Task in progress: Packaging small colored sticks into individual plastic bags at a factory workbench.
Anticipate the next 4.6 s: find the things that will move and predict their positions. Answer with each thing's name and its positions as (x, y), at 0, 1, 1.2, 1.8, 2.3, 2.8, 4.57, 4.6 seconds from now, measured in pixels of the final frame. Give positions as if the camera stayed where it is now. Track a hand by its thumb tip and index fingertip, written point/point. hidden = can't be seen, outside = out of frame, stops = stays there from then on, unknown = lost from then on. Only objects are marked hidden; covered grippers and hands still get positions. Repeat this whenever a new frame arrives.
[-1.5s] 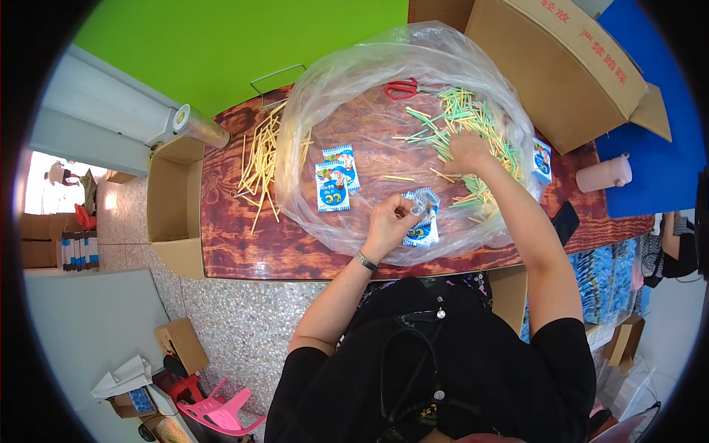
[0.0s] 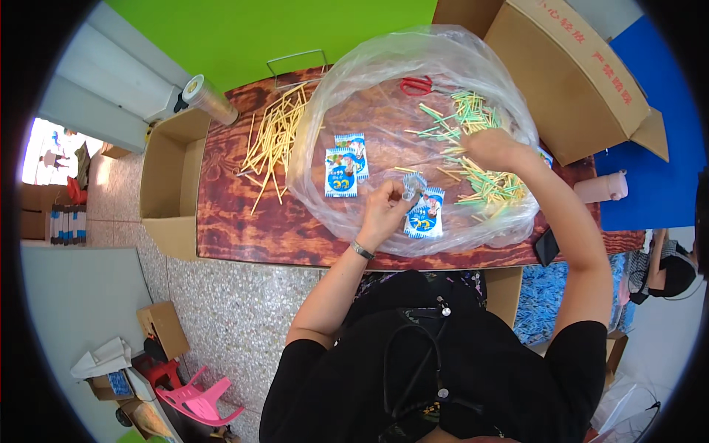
blue and white printed bag: (411, 190) (427, 209) (427, 210) (413, 173) (439, 168) (417, 186) (364, 172) (359, 176)
left hand: (415, 198)/(406, 198) (423, 217)/(414, 212) (421, 220)/(415, 213) (422, 190)/(422, 175) (443, 173)/(444, 165) (407, 192)/(405, 184) (352, 201)/(333, 185) (351, 202)/(335, 187)
right hand: (466, 153)/(467, 151) (455, 175)/(457, 173) (454, 176)/(457, 173) (455, 172)/(458, 160) (441, 173)/(433, 175) (461, 167)/(462, 163) (388, 163)/(381, 155) (381, 165)/(375, 157)

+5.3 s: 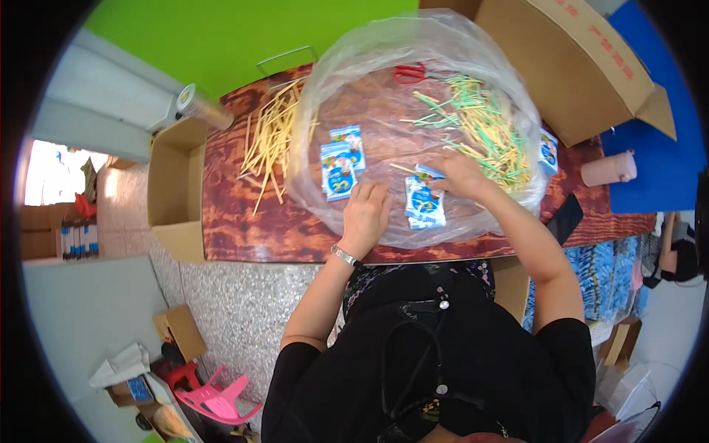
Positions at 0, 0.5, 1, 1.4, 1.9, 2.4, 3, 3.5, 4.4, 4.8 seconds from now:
blue and white printed bag: (427, 193) (433, 188) (444, 181) (444, 182) (436, 183) (432, 180) (429, 177) (428, 182) (428, 189) (418, 185)
bunch of yellow and green sticks: hidden hidden hidden hidden hidden hidden hidden hidden (495, 122) (463, 151)
left hand: (387, 198)/(384, 187) (424, 192)/(418, 178) (437, 195)/(419, 197) (439, 198)/(421, 198) (434, 198)/(416, 198) (432, 196)/(413, 198) (432, 191)/(413, 193) (427, 193)/(419, 190) (427, 201)/(417, 200) (416, 196)/(409, 191)
right hand: (433, 185)/(430, 168) (445, 181)/(438, 169) (464, 166)/(459, 156) (481, 142)/(488, 133) (491, 128)/(491, 130) (497, 132)/(490, 136) (497, 160)/(494, 156) (480, 134)/(486, 130) (494, 120)/(490, 125) (470, 158)/(474, 156)

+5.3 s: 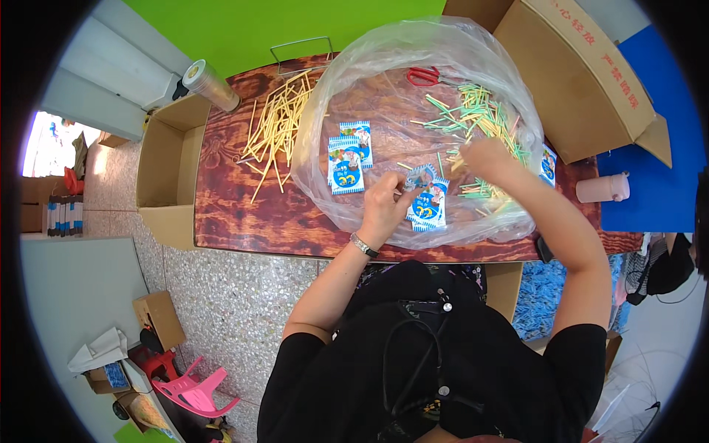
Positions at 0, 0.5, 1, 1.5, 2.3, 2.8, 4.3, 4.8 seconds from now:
blue and white printed bag: (418, 179) (421, 178) (417, 181) (393, 177) (348, 177) stops
blue and white printed bag: (427, 206) (427, 206) (427, 206) (427, 206) (424, 193) (431, 190) (432, 193) (427, 189)
bunch of yellow and green sticks: (456, 161) (442, 166) (419, 177) hidden hidden hidden hidden hidden
left hand: (418, 190)/(407, 181) (420, 187)/(412, 178) (420, 190)/(412, 176) (386, 197)/(374, 169) (403, 201)/(400, 183) (439, 196)/(435, 191) (437, 195)/(430, 192) (432, 194)/(426, 190)
right hand: (469, 167)/(473, 163) (458, 173)/(464, 168) (458, 170)/(441, 151) (416, 168)/(404, 160) (442, 185)/(440, 175) (454, 180)/(453, 173) (483, 133)/(488, 120) (498, 132)/(495, 127)

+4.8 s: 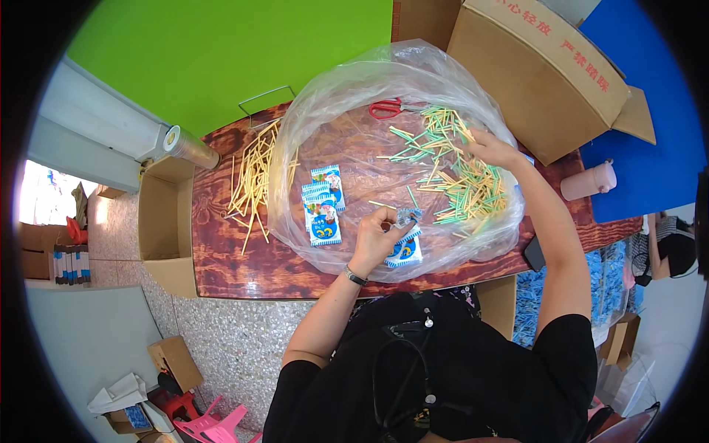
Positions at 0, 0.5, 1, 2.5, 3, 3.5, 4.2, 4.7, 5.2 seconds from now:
blue and white printed bag: (405, 219) (405, 221) (399, 224) (390, 215) (400, 205) (389, 199) (323, 217) (328, 226) (328, 226)
blue and white printed bag: (403, 250) (403, 250) (403, 250) (403, 250) (403, 250) (403, 250) (395, 237) (391, 226) (399, 213)
bunch of yellow and green sticks: (464, 138) (454, 182) (452, 183) (407, 201) (404, 194) hidden hidden hidden hidden
left hand: (407, 226)/(401, 222) (403, 227)/(399, 224) (399, 223)/(393, 215) (392, 222)/(384, 209) (407, 217)/(396, 200) (392, 216)/(375, 188) (345, 232)/(342, 223) (386, 228)/(383, 224) (399, 218)/(387, 223)
right hand: (468, 150)/(465, 144) (465, 187)/(466, 179) (464, 179)/(468, 176) (434, 196)/(439, 191) (435, 201)/(419, 178) (410, 186)/(397, 180) (387, 209)/(387, 192) (401, 218)/(397, 209) (440, 143)/(426, 128)

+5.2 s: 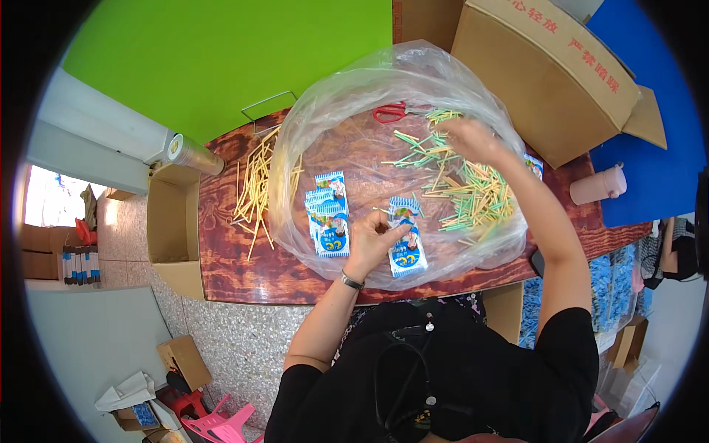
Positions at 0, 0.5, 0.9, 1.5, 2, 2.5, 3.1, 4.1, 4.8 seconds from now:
blue and white printed bag: (403, 219) (406, 220) (406, 222) (409, 226) (450, 249) (459, 265) (443, 237) (394, 221) (385, 209)
bunch of yellow and green sticks: hidden hidden hidden hidden hidden hidden (463, 176) (433, 182) (404, 199)
left hand: (402, 226)/(391, 231) (406, 230)/(397, 233) (406, 233)/(401, 232) (412, 237)/(397, 243) (439, 259)/(435, 248) (446, 271)/(453, 255) (438, 252)/(434, 242) (393, 228)/(383, 229) (389, 217)/(380, 214)
right hand: (444, 148)/(429, 133) (454, 128)/(441, 114) (452, 130)/(446, 119) (466, 128)/(462, 132) (479, 215)/(466, 196) (474, 205)/(471, 193) (456, 184)/(455, 175) (448, 190)/(449, 179) (413, 213)/(420, 199)

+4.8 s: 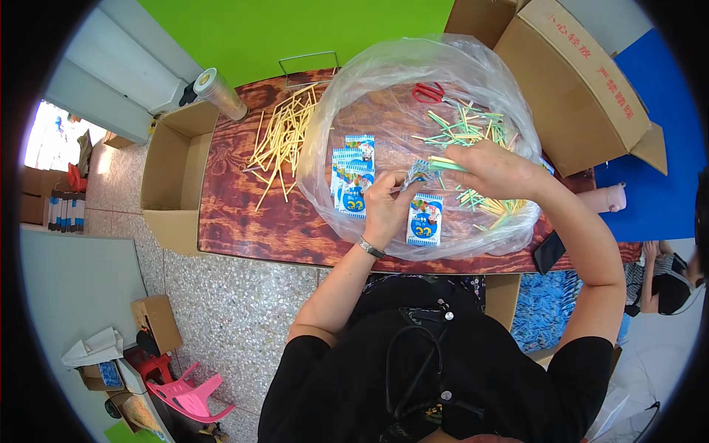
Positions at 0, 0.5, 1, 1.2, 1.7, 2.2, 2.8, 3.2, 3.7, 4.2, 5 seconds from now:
blue and white printed bag: (415, 176) (419, 181) (425, 177) (395, 190) (352, 198) stops
blue and white printed bag: (425, 219) (425, 219) (425, 219) (425, 219) (422, 217) (421, 211) (457, 230) (460, 233) (462, 239) (462, 231) (426, 200)
bunch of yellow and green sticks: hidden hidden hidden hidden hidden hidden hidden hidden hidden (513, 183) (457, 180)
left hand: (418, 184)/(410, 180) (413, 187)/(410, 175) (417, 190)/(415, 178) (384, 195)/(383, 185) (338, 193)/(334, 187) (421, 217)/(417, 213) (459, 236)/(448, 229) (456, 242)/(452, 230) (455, 245)/(461, 228) (457, 238)/(454, 222) (429, 204)/(416, 192)
right hand: (453, 179)/(459, 168) (466, 183)/(471, 171) (446, 184)/(435, 153) (409, 189)/(400, 169) (429, 203)/(434, 190) (441, 206)/(441, 198) (500, 203)/(505, 196) (500, 217)/(502, 201) (491, 202)/(497, 191) (511, 179)/(506, 173) (464, 180)/(466, 182)

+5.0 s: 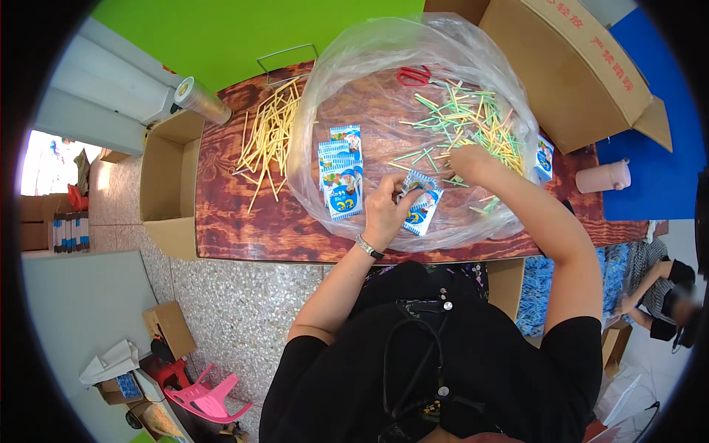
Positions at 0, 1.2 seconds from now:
blue and white printed bag: (417, 188) (410, 174)
bunch of yellow and green sticks: (450, 164) (423, 162)
left hand: (420, 192)/(405, 181) (407, 180)/(402, 166)
right hand: (457, 164)/(460, 165) (449, 168)/(443, 155)

